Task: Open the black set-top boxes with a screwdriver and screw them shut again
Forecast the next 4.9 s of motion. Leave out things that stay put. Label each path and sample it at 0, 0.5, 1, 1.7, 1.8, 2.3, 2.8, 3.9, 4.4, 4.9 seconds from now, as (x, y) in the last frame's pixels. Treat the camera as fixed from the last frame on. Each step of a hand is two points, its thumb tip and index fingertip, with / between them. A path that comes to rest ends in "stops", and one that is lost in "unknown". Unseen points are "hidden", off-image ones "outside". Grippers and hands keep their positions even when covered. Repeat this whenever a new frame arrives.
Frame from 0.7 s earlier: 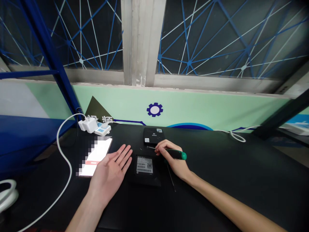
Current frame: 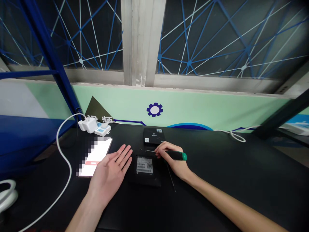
green and black screwdriver: (168, 153) (168, 155) (176, 150) (175, 156) (175, 158) (174, 161) (170, 165) (169, 170) (160, 168) (160, 168)
green and black screwdriver: (168, 168) (168, 168) (168, 168) (168, 168) (168, 168) (168, 168) (164, 162) (165, 164) (164, 162) (169, 155)
left hand: (119, 152)/(122, 145) (119, 152)/(122, 145) (117, 150)/(121, 142) (138, 164)/(132, 155) (136, 165)/(131, 158) (130, 159)/(136, 157) (139, 166)/(142, 155) stops
right hand: (158, 148)/(158, 156) (158, 150)/(158, 158) (172, 138)/(172, 149) (166, 138)/(166, 141) (164, 139)/(164, 140) (166, 143)/(165, 142) (166, 146)/(166, 146) (158, 148)/(167, 153) (157, 144)/(163, 150) (167, 137)/(167, 144)

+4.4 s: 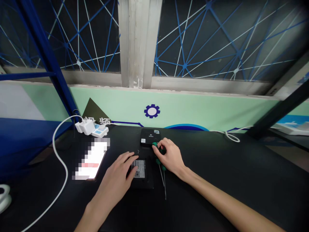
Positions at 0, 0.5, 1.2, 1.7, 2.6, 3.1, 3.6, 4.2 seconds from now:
green and black screwdriver: (158, 162) (162, 155) (161, 143) (161, 142) (148, 137) (149, 139) (147, 139) (147, 139)
left hand: (135, 166)/(138, 157) (135, 166)/(138, 157) (136, 167)/(138, 156) (144, 183)/(138, 156) (142, 189)/(137, 155) (140, 190)/(137, 156) (140, 191)/(135, 155) (136, 188)/(139, 152)
right hand: (154, 145)/(160, 151) (163, 138)/(164, 145) (165, 137)/(164, 134) (164, 137)/(165, 135) (148, 134)/(155, 133) (153, 139)/(150, 138) (151, 137)/(148, 137) (152, 133)/(148, 136)

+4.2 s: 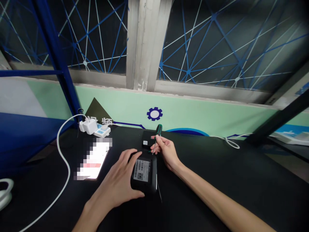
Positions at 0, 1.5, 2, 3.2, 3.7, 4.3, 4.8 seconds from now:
green and black screwdriver: (158, 186) (158, 186) (157, 178) (163, 169) stops
green and black screwdriver: (156, 141) (163, 142) (157, 148) (162, 148) (163, 152) (162, 153) (161, 154)
black set-top box shell: (145, 189) (144, 195) (145, 195) (143, 184) stops
left hand: (139, 190)/(143, 154) (141, 200)/(140, 158) (140, 201)/(140, 159) (140, 186)/(134, 153) (141, 184)/(132, 152) (137, 171)/(132, 151) (124, 162)/(129, 153)
right hand: (156, 135)/(151, 139) (154, 144)/(156, 145) (145, 155)/(151, 158) (157, 144)/(162, 153) (159, 148)/(165, 154) (158, 148)/(167, 155) (152, 151)/(155, 147)

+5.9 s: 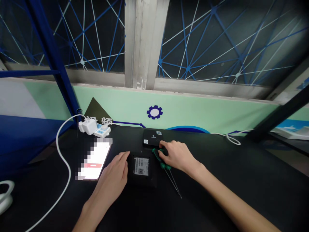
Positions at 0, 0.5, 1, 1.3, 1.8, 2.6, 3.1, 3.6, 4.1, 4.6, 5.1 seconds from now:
green and black screwdriver: (164, 168) (164, 168) (162, 171) (160, 173) stops
black box cover with barcode label: (142, 169) (142, 169) (142, 169) (142, 169) (143, 169) (153, 144) (155, 141) stops
black set-top box shell: (142, 184) (142, 184) (142, 184) (142, 184) (142, 184) (142, 176) stops
left hand: (126, 161)/(130, 152) (125, 163)/(131, 149) (124, 164)/(132, 151) (124, 162)/(130, 151) (125, 161)/(129, 152) (126, 159)/(128, 158) (124, 164)/(124, 168) (124, 165)/(126, 168) (124, 166)/(128, 168) stops
right hand: (161, 150)/(162, 148) (160, 150)/(154, 150) (163, 150)/(159, 152) (154, 160)/(150, 153) (149, 190)/(141, 158) (155, 156)/(164, 148) (155, 149)/(165, 145) (152, 155)/(152, 156) (152, 166)/(152, 164) (152, 166)/(153, 165) (154, 165)/(155, 166)

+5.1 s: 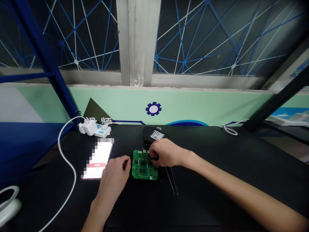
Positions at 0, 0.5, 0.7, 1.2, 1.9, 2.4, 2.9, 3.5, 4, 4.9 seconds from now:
green circuit board: (144, 165) (151, 155) (160, 144) (164, 139) (150, 160) (146, 165) (144, 167) (144, 168) stops
right hand: (156, 160)/(157, 161) (156, 153)/(156, 155) (160, 145)/(161, 146) (163, 141)/(163, 142) (155, 158)/(156, 159) (154, 162)/(155, 162) (154, 163)/(154, 162) (154, 163)/(154, 163) (154, 157)/(153, 154) (156, 145)/(160, 135)

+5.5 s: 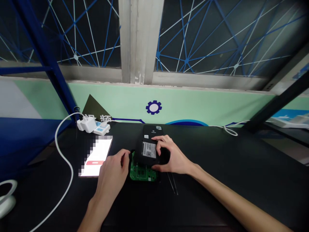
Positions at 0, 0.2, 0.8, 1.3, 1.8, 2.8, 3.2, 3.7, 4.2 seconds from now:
black box cover with barcode label: (149, 151) (146, 160) (145, 165) stops
left hand: (126, 154)/(130, 157) (129, 153)/(128, 165) (129, 156)/(124, 169) (129, 158)/(129, 158) (130, 158)/(131, 151) (133, 160)/(132, 149) stops
right hand: (154, 167)/(161, 156) (152, 176)/(159, 165) (152, 186)/(159, 171) (151, 187)/(159, 171) (151, 186)/(159, 171) (150, 185)/(157, 170) (162, 152)/(161, 144) (167, 161)/(161, 144) (165, 165)/(158, 144)

